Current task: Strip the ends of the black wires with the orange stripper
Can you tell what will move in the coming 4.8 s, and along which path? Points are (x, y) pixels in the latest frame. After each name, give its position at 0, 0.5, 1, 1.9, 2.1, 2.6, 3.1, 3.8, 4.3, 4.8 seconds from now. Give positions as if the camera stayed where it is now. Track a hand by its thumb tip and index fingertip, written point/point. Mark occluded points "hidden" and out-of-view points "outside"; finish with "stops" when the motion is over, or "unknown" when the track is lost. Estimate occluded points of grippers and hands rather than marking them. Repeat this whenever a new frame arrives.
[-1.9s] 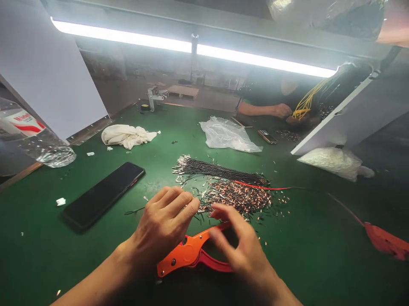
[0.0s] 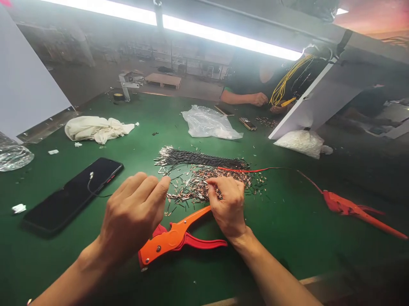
orange and red wire stripper: (177, 237) (175, 239) (185, 200) (202, 196) (203, 199) (204, 204) (205, 201) (217, 187) (210, 197) (205, 206)
thin black wire: (110, 196) (112, 185) (154, 175) (181, 192) (183, 191) (187, 196) (188, 197) (144, 203) (161, 170) (165, 177)
left hand: (162, 187)/(170, 183) (162, 182)/(167, 182) (148, 186)/(154, 183) (173, 201)/(182, 193) (173, 199)/(182, 193) (178, 204)/(188, 200) (181, 202)/(187, 208) (190, 207)/(197, 209) (156, 177)/(161, 173) (158, 178)/(166, 177)
right hand: (214, 185)/(207, 185) (178, 256)/(184, 224) (189, 210)/(194, 196) (213, 218)/(188, 210) (213, 219)/(188, 214) (209, 224)/(197, 239) (207, 207)/(202, 239) (199, 204)/(200, 201) (201, 229)/(194, 223) (197, 240)/(191, 228)

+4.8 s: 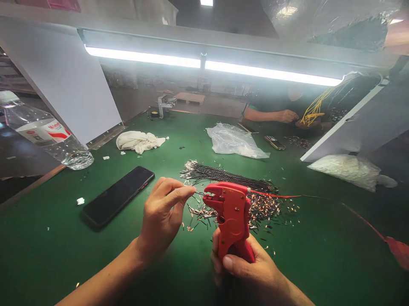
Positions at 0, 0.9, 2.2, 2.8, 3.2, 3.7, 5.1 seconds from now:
orange and red wire stripper: (233, 228) (233, 232) (242, 211) (233, 226) (238, 227) (239, 230) (206, 249)
thin black wire: (196, 192) (198, 191) (196, 190) (196, 190) (199, 193) (200, 194) (162, 200)
left hand: (190, 192)/(197, 192) (193, 195)/(201, 196) (192, 194)/(197, 194) (191, 192)/(197, 193) (194, 195)/(201, 196) (195, 196)/(200, 197) (199, 206)/(206, 209)
right hand: (225, 263)/(216, 248) (221, 262)/(218, 268) (239, 229)/(224, 230) (229, 253)/(216, 257) (230, 250)/(223, 265) (230, 246)/(230, 259) (200, 270)/(208, 239)

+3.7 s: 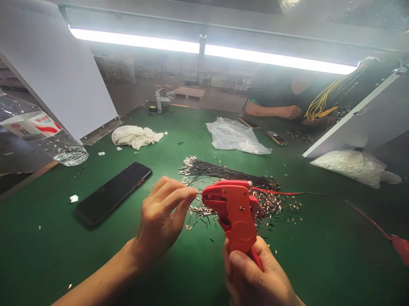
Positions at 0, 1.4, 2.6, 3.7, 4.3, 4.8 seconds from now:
orange and red wire stripper: (241, 231) (205, 248) (207, 247) (207, 247) (207, 247) (204, 249)
thin black wire: (199, 192) (158, 199) (171, 212) (159, 208) (163, 191) (192, 187)
left hand: (193, 194)/(199, 196) (198, 205)/(205, 208) (203, 217)/(207, 231) (196, 210)/(202, 220) (196, 202)/(202, 205) (190, 195)/(198, 195)
right hand: (231, 249)/(231, 261) (198, 270)/(208, 238) (228, 215)/(224, 219) (257, 203)/(251, 205) (230, 215)/(224, 221) (206, 265)/(208, 236)

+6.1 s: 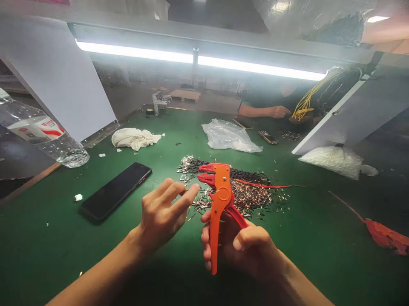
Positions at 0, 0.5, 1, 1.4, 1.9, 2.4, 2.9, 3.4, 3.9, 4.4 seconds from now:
orange and red wire stripper: (222, 200) (226, 206) (227, 204) (227, 202) (229, 200) (233, 191) (230, 204) (220, 206) stops
thin black wire: (198, 189) (200, 198) (205, 199) (208, 201) (209, 201) (196, 188) (198, 191) (204, 200) (159, 209) (159, 210)
left hand: (185, 193)/(199, 189) (193, 202)/(203, 201) (197, 205)/(207, 203) (202, 206)/(208, 207) (202, 204)/(210, 204) (194, 194)/(197, 194) (194, 195)/(197, 197) (204, 206)/(204, 212) (206, 207)/(208, 210) (204, 208)/(208, 211)
right hand: (238, 248)/(206, 218) (250, 214)/(211, 238) (246, 212)/(220, 235) (241, 216)/(222, 237) (237, 210)/(224, 231) (252, 215)/(214, 211) (224, 237)/(211, 209) (217, 228)/(208, 227) (214, 218)/(214, 232) (210, 218)/(217, 237)

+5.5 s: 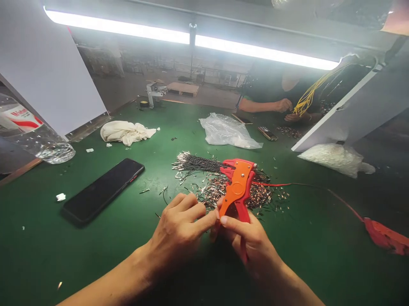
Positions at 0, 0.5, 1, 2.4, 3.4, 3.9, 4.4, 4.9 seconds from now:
orange and red wire stripper: (237, 191) (239, 196) (228, 207) (220, 221) (238, 202) (242, 200) (231, 217) (230, 217)
thin black wire: (167, 202) (205, 198) (176, 171) (180, 176) (189, 195) (190, 189) (177, 177) (171, 176)
left hand: (210, 216)/(220, 219) (208, 197)/(207, 203) (171, 168)/(172, 171) (174, 169)/(174, 172) (199, 197)/(192, 202) (187, 195)/(190, 192) (171, 182)/(174, 181) (167, 177)/(168, 179)
right hand: (220, 215)/(220, 207) (220, 218)/(221, 210) (221, 249)/(210, 232) (212, 265)/(201, 244) (230, 227)/(213, 218) (237, 228)/(219, 218) (230, 256)/(208, 241) (230, 259)/(208, 243)

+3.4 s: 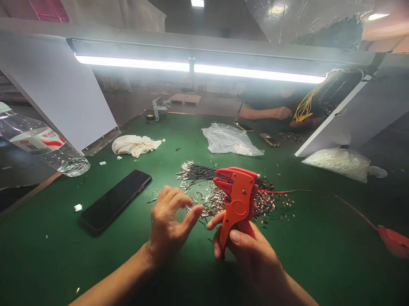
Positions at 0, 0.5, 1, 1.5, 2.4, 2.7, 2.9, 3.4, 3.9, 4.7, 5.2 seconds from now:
orange and red wire stripper: (238, 210) (242, 207) (232, 224) (232, 225) (230, 226) (230, 226) (230, 225) (230, 220) stops
thin black wire: (194, 204) (195, 198) (182, 187) (177, 187) (184, 188) (186, 190) (188, 190) (193, 193) stops
left hand: (203, 205)/(196, 211) (192, 203)/(194, 201) (177, 192)/(180, 191) (173, 188)/(174, 189) (180, 191)/(179, 191) (184, 194)/(184, 194) (184, 194)/(186, 194) (186, 197)/(193, 196) stops
right hand: (231, 234)/(216, 225) (238, 235)/(221, 225) (232, 262)/(212, 247) (232, 264)/(212, 249) (231, 266)/(212, 251) (231, 265)/(212, 251) (230, 262)/(212, 251) (225, 244)/(217, 247) (226, 243)/(225, 252) (226, 241)/(215, 253) (227, 244)/(215, 250)

